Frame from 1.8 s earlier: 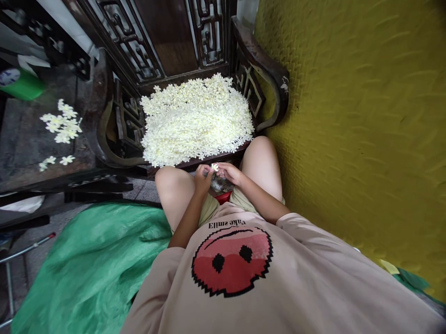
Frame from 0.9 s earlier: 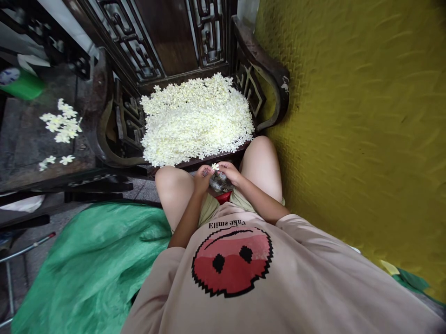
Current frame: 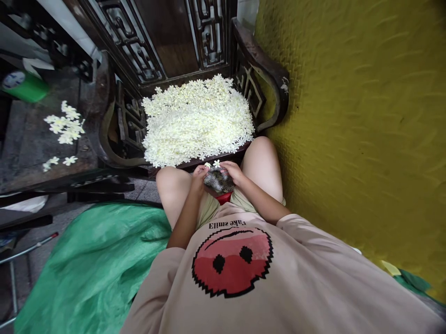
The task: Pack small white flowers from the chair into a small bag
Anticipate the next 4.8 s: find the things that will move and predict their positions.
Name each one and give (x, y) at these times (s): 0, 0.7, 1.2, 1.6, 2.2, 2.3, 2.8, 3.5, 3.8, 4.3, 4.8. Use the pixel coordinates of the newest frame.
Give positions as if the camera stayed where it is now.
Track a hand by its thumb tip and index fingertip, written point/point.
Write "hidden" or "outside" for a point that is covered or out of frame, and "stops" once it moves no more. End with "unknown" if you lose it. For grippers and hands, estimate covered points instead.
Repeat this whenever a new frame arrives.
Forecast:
small white flower: (208, 165) (210, 168) (212, 170) (211, 175) hidden hidden hidden hidden hidden hidden hidden
small white flower: (217, 164) (214, 173) (216, 171) (217, 169) (215, 171) (215, 170) (215, 172) (212, 169) stops
left hand: (209, 167)/(205, 170) (212, 170)/(208, 172) (216, 174)/(213, 174) (218, 174)/(217, 175) (174, 121)/(167, 115) (185, 141)/(180, 135) (216, 173)/(216, 170) (212, 170)/(209, 168) (210, 168)/(208, 166) (214, 170)/(210, 166) (210, 169)/(207, 167)
right hand: (219, 164)/(218, 165) (216, 171)/(214, 173) (214, 169)/(214, 170) (218, 165)/(219, 166) (214, 168)/(217, 169) stops

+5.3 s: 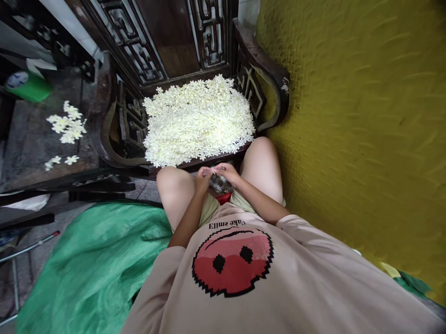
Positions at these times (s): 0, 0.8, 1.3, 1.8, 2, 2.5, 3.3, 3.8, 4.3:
right hand: (212, 170)/(214, 170) (214, 168)/(216, 168) (213, 170)/(213, 170) (214, 170)/(214, 169) (213, 170)/(214, 170) (213, 169)/(212, 172) (218, 165)/(220, 167) (221, 166)/(217, 169) (213, 169)/(215, 170)

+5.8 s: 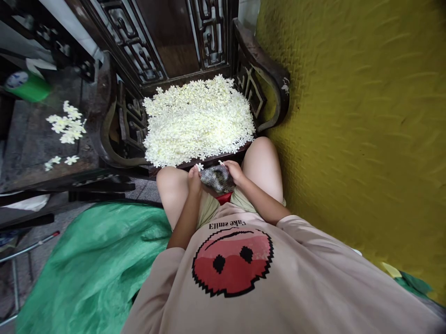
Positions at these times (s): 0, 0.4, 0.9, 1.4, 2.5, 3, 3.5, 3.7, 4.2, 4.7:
small white flower: (199, 167) (217, 172) (221, 174) (214, 95) hidden hidden hidden hidden hidden hidden
left hand: (197, 164)/(200, 171) (213, 168)/(212, 172) (212, 170)/(212, 171) (210, 170)/(210, 171) (215, 172)/(214, 175) (218, 175)/(218, 177) (217, 176)/(218, 178) (217, 176)/(217, 176) (211, 172)/(213, 171) (208, 169)/(210, 170)

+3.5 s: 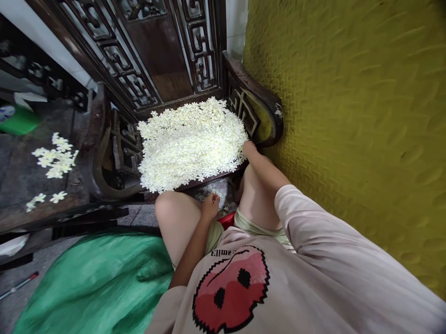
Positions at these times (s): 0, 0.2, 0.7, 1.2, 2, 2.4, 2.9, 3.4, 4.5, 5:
left hand: (218, 197)/(219, 199) (218, 197)/(218, 197) (212, 195)/(213, 193) (208, 192)/(210, 192) stops

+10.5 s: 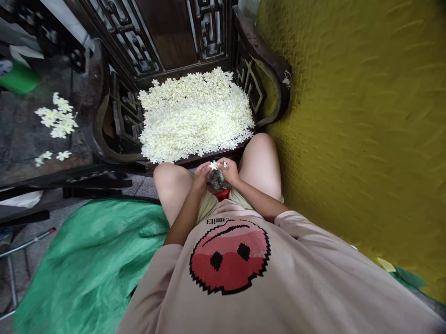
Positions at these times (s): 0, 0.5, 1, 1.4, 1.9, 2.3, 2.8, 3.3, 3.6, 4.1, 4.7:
small white flower: (213, 165) (208, 166) (207, 166) (210, 166) (210, 167) (208, 168) (206, 170) stops
small white flower: (225, 165) (220, 167) (223, 170) (224, 170) (223, 171) (222, 170) (218, 170) (211, 166) stops
left hand: (211, 165)/(209, 164) (205, 166)/(204, 163) (205, 165)/(204, 163) (206, 167)/(205, 163) (207, 169)/(211, 165) (212, 173)/(219, 174) (215, 170)/(215, 171) (208, 169)/(209, 170) stops

